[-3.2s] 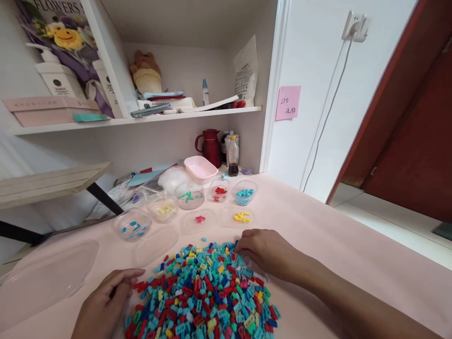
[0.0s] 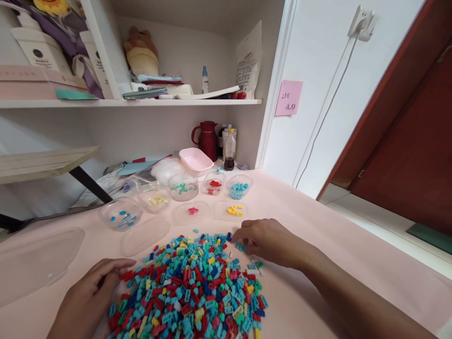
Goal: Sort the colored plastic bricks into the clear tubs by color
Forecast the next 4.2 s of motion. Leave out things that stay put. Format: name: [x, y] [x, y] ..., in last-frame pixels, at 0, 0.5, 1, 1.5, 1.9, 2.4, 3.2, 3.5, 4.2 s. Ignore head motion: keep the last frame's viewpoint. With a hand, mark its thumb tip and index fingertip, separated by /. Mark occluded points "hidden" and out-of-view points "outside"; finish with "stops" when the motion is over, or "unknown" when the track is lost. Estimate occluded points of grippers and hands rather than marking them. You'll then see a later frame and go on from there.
small turquoise brick: [241, 247] [241, 247] [241, 247] [239, 255] [236, 246] [238, 203] hidden hidden hidden
left hand: [120, 270]/[130, 265] [119, 270]/[130, 266] [119, 271]/[130, 265] [119, 271]/[132, 266] [118, 271]/[131, 266] [114, 272]/[129, 267] [108, 271]/[123, 264] [107, 269]/[122, 263] [105, 274]/[123, 267]
right hand: [252, 248]/[234, 246] [249, 253]/[237, 248] [251, 254]/[242, 252] [249, 255]/[244, 255] [244, 250]/[240, 250] [239, 205]/[240, 205] [227, 219]/[223, 223] [240, 228]/[233, 227] [235, 244]/[230, 245]

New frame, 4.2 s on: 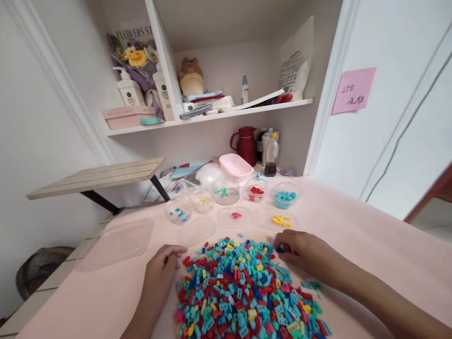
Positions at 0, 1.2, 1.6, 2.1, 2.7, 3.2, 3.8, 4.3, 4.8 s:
right hand: [285, 254]/[278, 254] [282, 247]/[274, 250] [286, 254]/[274, 252] [280, 257]/[268, 250] [285, 247]/[278, 246] [286, 251]/[278, 249] [282, 255]/[270, 252] [280, 254]/[277, 254] [275, 246]/[277, 249]

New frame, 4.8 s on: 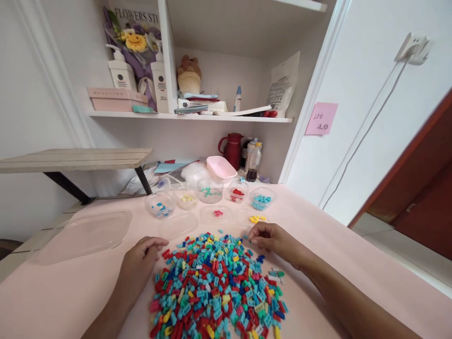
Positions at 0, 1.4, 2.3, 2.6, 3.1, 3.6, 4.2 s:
left hand: [158, 247]/[167, 245] [150, 249]/[161, 245] [148, 248]/[158, 245] [152, 247]/[161, 246] [154, 243]/[155, 239] [142, 246]/[142, 242] [163, 268]/[166, 271]
right hand: [252, 241]/[253, 244] [240, 244]/[237, 247] [229, 212]/[227, 217] [262, 239]/[258, 242] [260, 245]/[254, 250] [266, 245]/[258, 247] [279, 237]/[269, 236]

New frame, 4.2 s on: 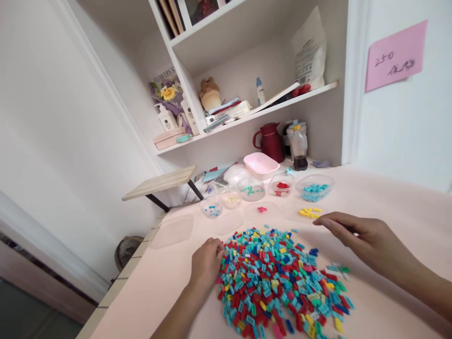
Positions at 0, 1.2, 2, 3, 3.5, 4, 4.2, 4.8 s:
left hand: [222, 253]/[225, 256] [220, 250]/[227, 253] [204, 203]/[201, 199] [211, 257]/[217, 256] [214, 258]/[219, 262] [210, 251]/[215, 255] [214, 247]/[217, 249] [275, 194]/[272, 195]
right hand: [326, 225]/[318, 226] [323, 229]/[315, 230] [326, 229]/[319, 233] [323, 235]/[317, 236] unknown

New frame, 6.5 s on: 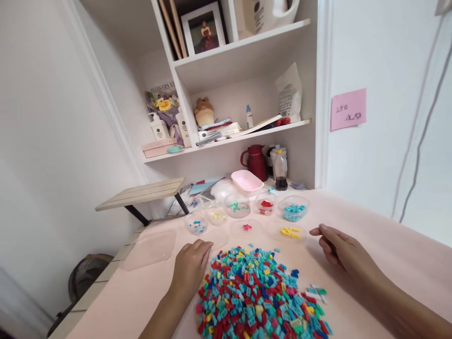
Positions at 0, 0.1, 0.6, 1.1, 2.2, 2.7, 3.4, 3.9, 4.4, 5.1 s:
left hand: [207, 250]/[215, 247] [212, 248]/[218, 248] [225, 249]/[229, 254] [224, 248]/[233, 248] [211, 278]/[214, 270] [208, 268]/[215, 265] [213, 268]/[211, 274] [226, 275]/[236, 267] [218, 264]/[230, 265] [232, 276]/[239, 269]
right hand: [320, 227]/[313, 236] [320, 230]/[314, 236] [320, 229]/[313, 235] [321, 225]/[313, 234] [313, 233]/[310, 240] [312, 233]/[309, 242] [308, 235]/[305, 242] stops

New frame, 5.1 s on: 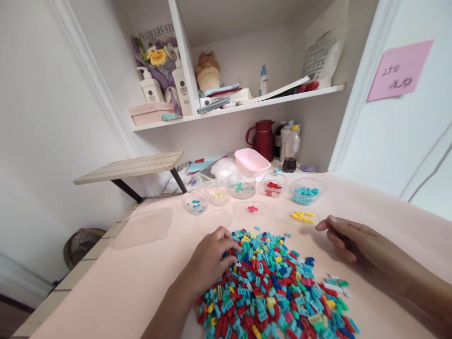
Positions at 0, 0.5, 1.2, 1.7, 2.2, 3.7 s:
small blue brick: hidden hidden [226, 236] [192, 203] hidden hidden
left hand: [235, 261]/[244, 254] [235, 256]/[239, 257] [224, 235]/[225, 237] [193, 199]/[188, 194] [181, 218]/[187, 213] [235, 296]/[250, 289]

